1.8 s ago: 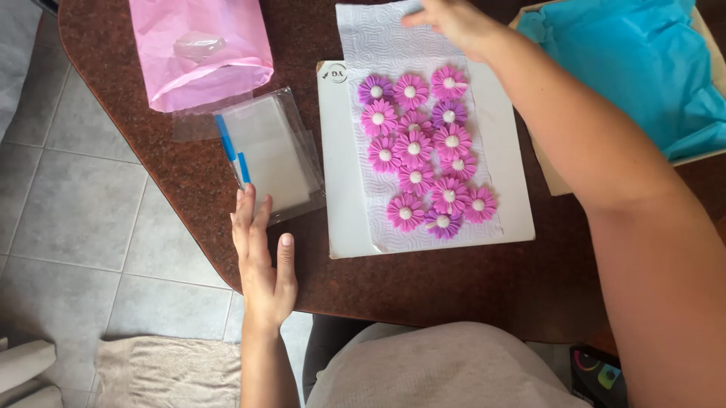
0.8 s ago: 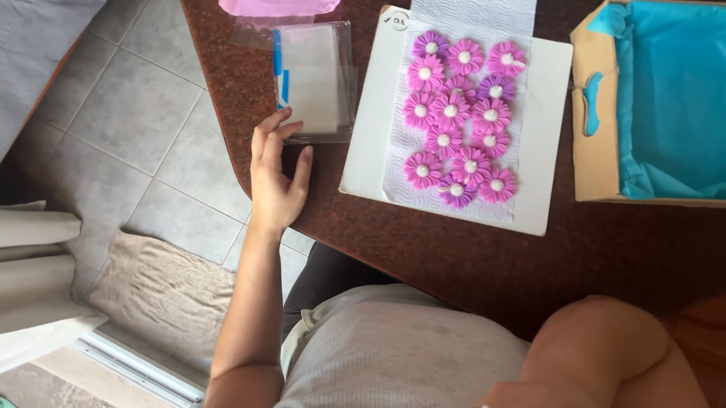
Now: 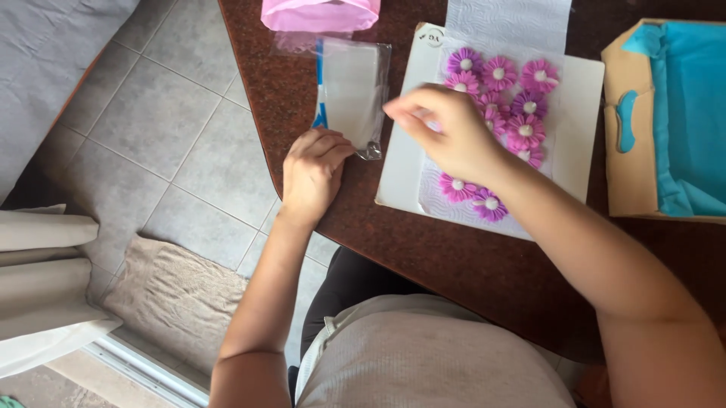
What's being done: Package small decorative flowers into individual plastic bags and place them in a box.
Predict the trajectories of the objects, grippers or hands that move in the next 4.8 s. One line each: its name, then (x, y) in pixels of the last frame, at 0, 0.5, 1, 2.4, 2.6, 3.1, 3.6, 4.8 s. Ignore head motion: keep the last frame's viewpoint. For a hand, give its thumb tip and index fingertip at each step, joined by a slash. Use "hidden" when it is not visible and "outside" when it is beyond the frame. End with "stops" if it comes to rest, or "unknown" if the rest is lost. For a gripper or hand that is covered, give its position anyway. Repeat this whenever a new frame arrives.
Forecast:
small clear plastic bag: hidden hidden (356, 114) (493, 150) (508, 137) (565, 28) (543, 32) (521, 95)
left hand: (347, 145)/(354, 152) (353, 147)/(345, 144) (355, 150)/(338, 157) (395, 156)/(393, 165) (454, 164)/(442, 120) (502, 38)/(501, 42) (488, 42)/(482, 29) (502, 83)/(495, 73)
right hand: (403, 117)/(394, 109) (352, 107)/(366, 127) (368, 146)/(378, 131) (509, 147)/(511, 142) (531, 142)/(528, 132) (626, 40)/(620, 47) (594, 49)/(593, 46) (530, 93)/(551, 55)

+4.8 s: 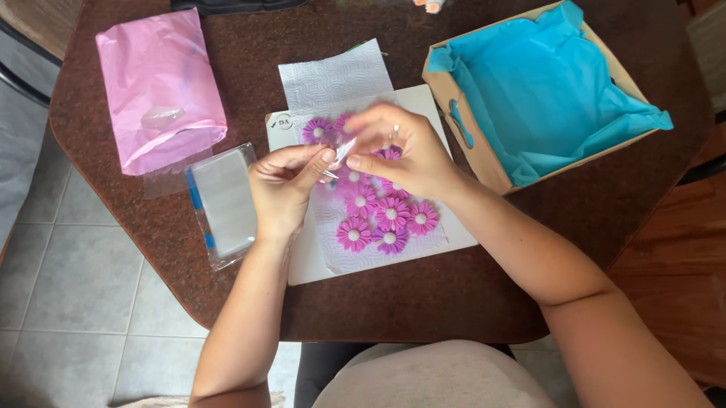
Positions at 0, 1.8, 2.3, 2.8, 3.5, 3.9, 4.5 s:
small clear plastic bag: (346, 159) (334, 134) (337, 134) (340, 130) (361, 178) (380, 180) (385, 203)
clear pen with black cap: hidden hidden hidden hidden (485, 109) (510, 94) (487, 128)
left hand: (332, 153)/(324, 147) (325, 133)/(323, 128) (328, 134)/(328, 130) (324, 128)/(321, 120) (348, 175)/(339, 165) (359, 177)/(353, 166) (376, 197)/(378, 180)
right hand: (344, 160)/(345, 127) outside unknown

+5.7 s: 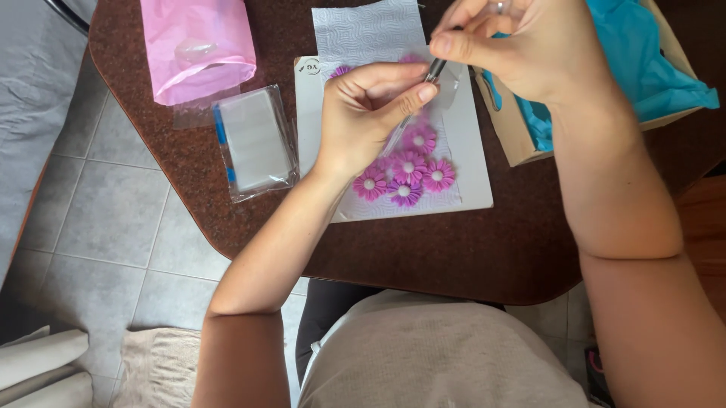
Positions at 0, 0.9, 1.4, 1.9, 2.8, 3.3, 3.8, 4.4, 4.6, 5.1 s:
small clear plastic bag: (417, 119) (430, 94) (424, 90) (399, 79) (410, 110) (406, 109) (421, 102) (410, 123) (391, 109) (380, 82)
clear pen with black cap: (422, 91) (416, 89) (445, 66) (458, 108) (477, 165) stops
left hand: (429, 95)/(424, 69) (417, 86)/(429, 76) (411, 88)/(414, 61) (395, 92)/(377, 64) (400, 116)/(384, 91) (414, 110)/(402, 99) (421, 120)/(408, 128) (388, 140)/(403, 140) (375, 128)/(384, 126) (360, 95)/(358, 97)
right hand: (430, 42)/(442, 38) (423, 40)/(434, 30) (451, 27)/(449, 18) unknown

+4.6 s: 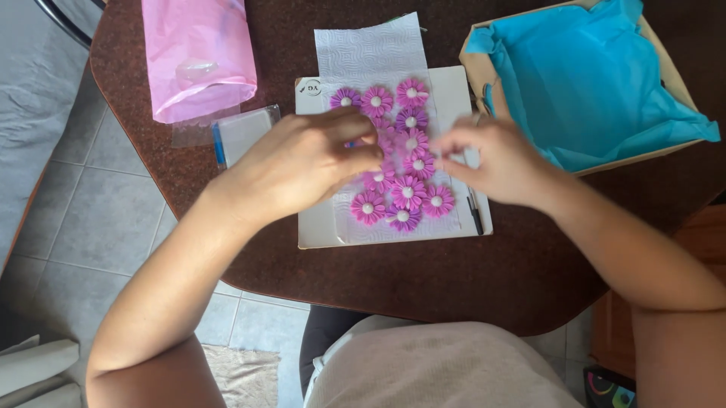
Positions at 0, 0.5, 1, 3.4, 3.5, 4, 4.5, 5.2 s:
small clear plastic bag: (386, 147) (376, 123) (381, 115) (524, 44) (590, 20) (571, 39) (560, 49) (560, 49)
pink decorative flower: (412, 143) (411, 140) (409, 132) (559, 51) (617, 6) (578, 58) (566, 62) (566, 62)
left hand: (369, 165)/(378, 165) (355, 134)/(352, 136) (355, 125)/(353, 132) (431, 42)/(397, 3) (405, 108)/(404, 69) (390, 143)/(386, 97) (329, 149)/(324, 142) (267, 210)/(266, 209)
right hand: (437, 162)/(429, 147) (412, 145)/(430, 139) (419, 130)/(421, 122) (554, 4)/(523, 33) outside/(572, 7) (571, 23)/(578, 24) (531, 126)/(537, 122) (459, 193)/(458, 185)

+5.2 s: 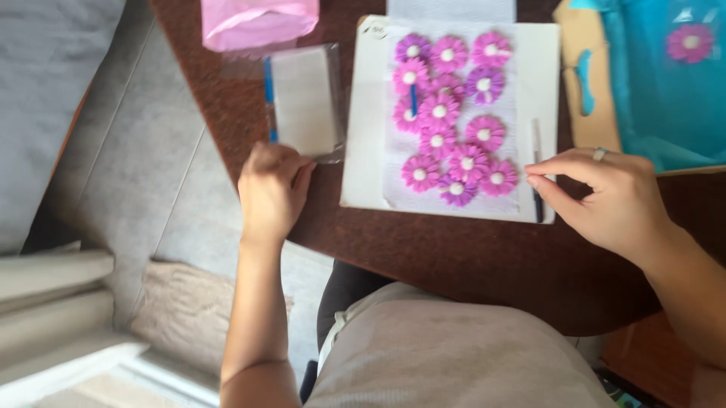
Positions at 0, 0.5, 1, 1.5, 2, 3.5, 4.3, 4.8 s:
clear pen with black cap: (538, 164) (538, 164) (538, 164) (538, 164) (538, 164) (538, 164) (534, 179) (585, 169)
small clear plastic bag: hidden (303, 103) (316, 89) (466, 117) (510, 85) (476, 147) stops
left hand: (312, 163)/(312, 162) (320, 151)/(310, 125) (310, 101)/(328, 110) (469, 77)/(476, 69) (505, 153)/(502, 136) (477, 117)/(478, 110) (472, 128)/(467, 103) (474, 128)/(467, 104)
right hand: (530, 179)/(531, 170) (507, 202)/(506, 193) (507, 204)/(509, 174) (479, 136)/(477, 142) (565, 80)/(567, 77) (507, 127)/(504, 123) (564, 181)/(570, 193) (595, 179)/(605, 176)

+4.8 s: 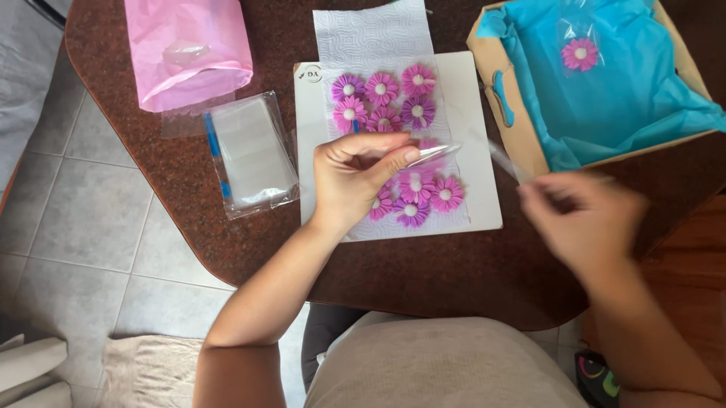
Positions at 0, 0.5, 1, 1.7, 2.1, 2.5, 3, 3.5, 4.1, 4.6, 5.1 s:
clear pen with black cap: (522, 176) (558, 122) (470, 137) (441, 124) (452, 147) (469, 127) (487, 172) (521, 182) (494, 144) (494, 164) (494, 185)
small clear plastic bag: (424, 170) (424, 176) (424, 173) (424, 162) (412, 146) (422, 139) (436, 172) (447, 188) (384, 119) (396, 122) (394, 110)
left hand: (415, 157)/(404, 137) (419, 160)/(410, 145) (422, 165)/(420, 131) (404, 144)/(409, 125) (390, 130)/(399, 118) (421, 155)/(410, 114) (436, 155)/(430, 139) (441, 175)/(429, 194) (364, 151)/(353, 144) (374, 127)/(357, 137) (381, 130)/(366, 124)
right hand: (532, 183)/(539, 180) (584, 93)/(571, 103) (444, 127)/(447, 102) (424, 94)/(461, 60) (440, 98)/(464, 77) (452, 78)/(465, 52) (439, 127)/(451, 101) (454, 138)/(460, 103) (476, 175)/(483, 176) (408, 124)/(436, 102) (422, 101)/(426, 93)

